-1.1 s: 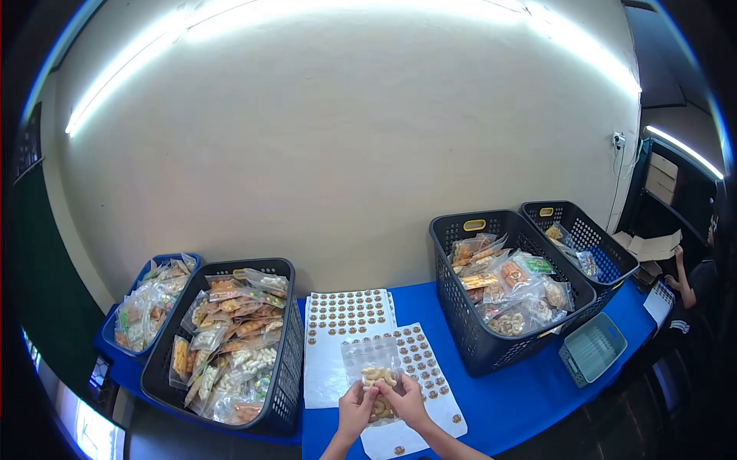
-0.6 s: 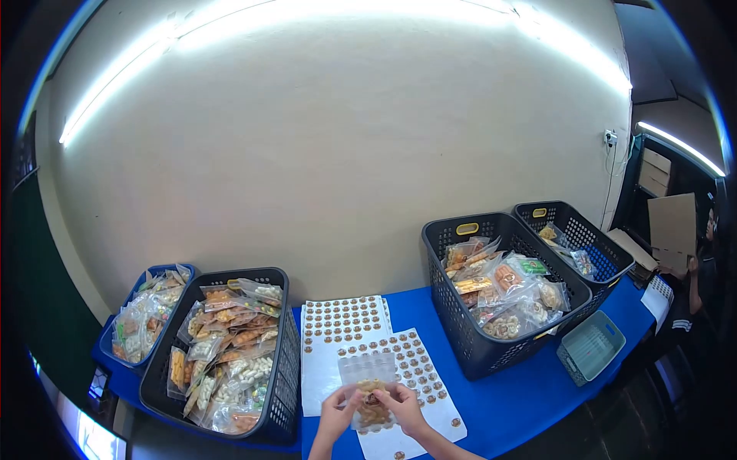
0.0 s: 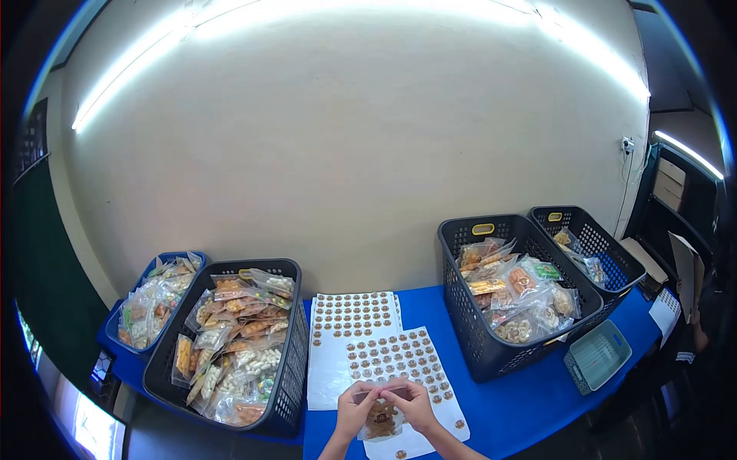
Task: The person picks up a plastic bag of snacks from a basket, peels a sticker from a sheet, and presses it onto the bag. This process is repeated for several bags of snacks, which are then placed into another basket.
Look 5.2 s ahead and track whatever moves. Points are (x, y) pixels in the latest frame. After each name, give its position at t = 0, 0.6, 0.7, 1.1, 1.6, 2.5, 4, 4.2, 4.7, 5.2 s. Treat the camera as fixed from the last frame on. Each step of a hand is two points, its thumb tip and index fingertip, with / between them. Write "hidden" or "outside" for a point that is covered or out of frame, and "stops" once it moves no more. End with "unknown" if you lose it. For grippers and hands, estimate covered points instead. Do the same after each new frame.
clear plastic bag of pale curled snacks: (380, 414) (401, 406) (397, 407) (375, 407) (387, 390) (375, 402) (361, 378) (373, 373) (522, 282) hidden
left hand: (378, 390)/(379, 391) (380, 394)/(375, 393) (375, 393)/(372, 391) (362, 384)/(361, 383) (389, 402)/(377, 378) (366, 394)/(364, 390) (353, 390)/(366, 384) (366, 390)/(374, 389) (352, 393)/(358, 385) (245, 342)/(245, 334)
right hand: (386, 393)/(385, 390) (404, 383)/(404, 379) (403, 382)/(402, 381) (385, 412)/(383, 409) (402, 392)/(398, 382) (394, 392)/(396, 391) (372, 403)/(377, 402) (385, 402)/(388, 401) (513, 321)/(507, 316) (463, 377)/(464, 380)

